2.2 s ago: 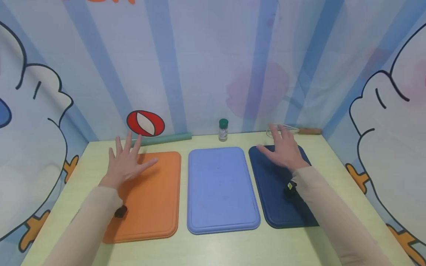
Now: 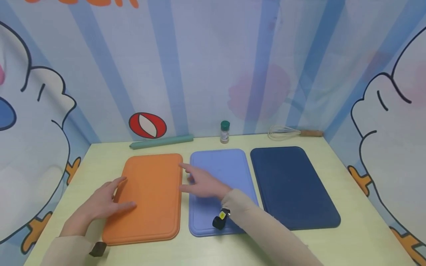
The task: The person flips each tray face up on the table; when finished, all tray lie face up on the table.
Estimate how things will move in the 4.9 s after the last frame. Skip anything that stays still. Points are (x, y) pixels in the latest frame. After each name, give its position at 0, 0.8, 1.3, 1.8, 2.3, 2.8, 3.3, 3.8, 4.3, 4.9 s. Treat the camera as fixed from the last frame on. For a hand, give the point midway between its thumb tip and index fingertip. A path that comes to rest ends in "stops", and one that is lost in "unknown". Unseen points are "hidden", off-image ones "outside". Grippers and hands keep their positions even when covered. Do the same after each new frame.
orange tray: (148, 197) (148, 197) (148, 197) (148, 196) (148, 195) (148, 194) (148, 192) (151, 191) stops
right hand: (181, 172) (172, 179) (172, 175) (174, 174) (177, 171) (178, 170) (180, 169) (184, 167) (182, 166) (183, 161)

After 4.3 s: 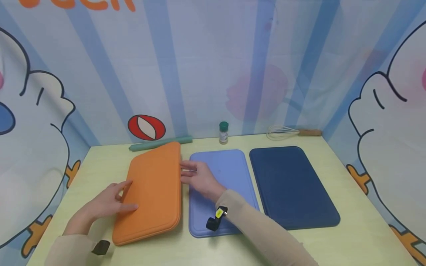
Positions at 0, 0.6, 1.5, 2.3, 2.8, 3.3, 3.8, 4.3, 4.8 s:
orange tray: (151, 192) (153, 190) (152, 188) (151, 186) (151, 186) (152, 184) (151, 183) (150, 182) (146, 180)
left hand: (141, 189) (144, 187) (166, 176) (177, 180) (178, 180) (177, 181) (171, 177) (167, 175) (159, 171)
right hand: (182, 168) (182, 162) (179, 160) (176, 157) (175, 155) (173, 152) (171, 149) (169, 146) (163, 147)

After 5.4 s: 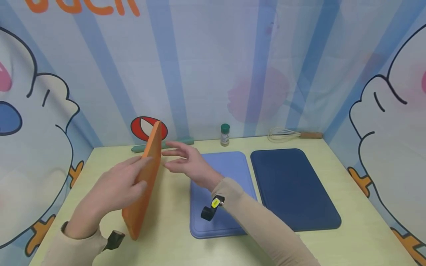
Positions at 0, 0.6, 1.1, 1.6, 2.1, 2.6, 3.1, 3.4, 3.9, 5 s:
orange tray: (146, 179) (141, 177) (138, 176) (141, 173) (144, 169) (145, 167) (149, 170) (151, 174) (152, 178) (150, 185)
left hand: (154, 166) (141, 162) (131, 163) (127, 161) (121, 160) (120, 163) (126, 171) (128, 174) (132, 181) (131, 190)
right hand: (168, 151) (175, 161) (177, 166) (180, 168) (179, 177) (181, 178) (184, 176) (185, 177) (186, 178) (185, 183)

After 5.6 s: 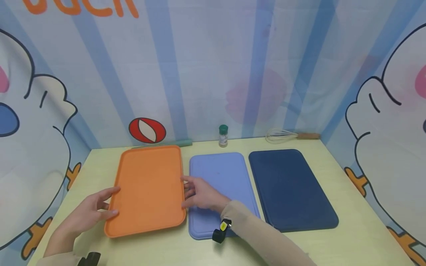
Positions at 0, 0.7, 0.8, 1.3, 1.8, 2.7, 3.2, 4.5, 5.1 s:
left hand: (129, 194) (128, 194) (128, 194) (129, 195) (128, 196) (128, 196) (130, 191) (189, 190) (200, 192)
right hand: (182, 186) (182, 191) (182, 191) (181, 193) (181, 193) (180, 196) (182, 189) (220, 168) (233, 166)

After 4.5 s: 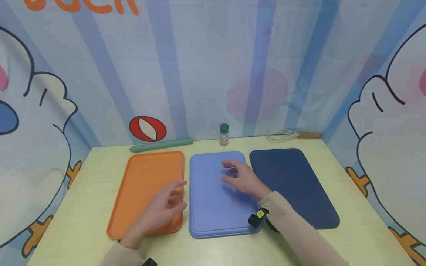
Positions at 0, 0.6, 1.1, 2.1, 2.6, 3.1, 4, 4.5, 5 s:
left hand: (189, 188) (200, 191) (205, 192) (205, 192) (206, 196) (206, 196) (207, 195) stops
right hand: (220, 167) (233, 165) (237, 165) (236, 166) (237, 166) (237, 165) (239, 161) (242, 156) (244, 155)

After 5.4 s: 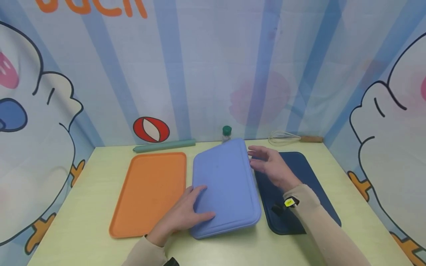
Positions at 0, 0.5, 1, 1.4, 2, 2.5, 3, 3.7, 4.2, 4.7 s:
light blue tray: (224, 187) (225, 186) (226, 185) (226, 184) (226, 183) (222, 182) (219, 182) (220, 181) (228, 180) (231, 182)
left hand: (210, 193) (211, 193) (211, 193) (212, 193) (213, 193) (218, 176) (229, 169) (228, 170) (227, 172) (225, 176)
right hand: (246, 154) (245, 150) (242, 149) (241, 146) (236, 142) (231, 141) (226, 140) (221, 138) (218, 139) (215, 142)

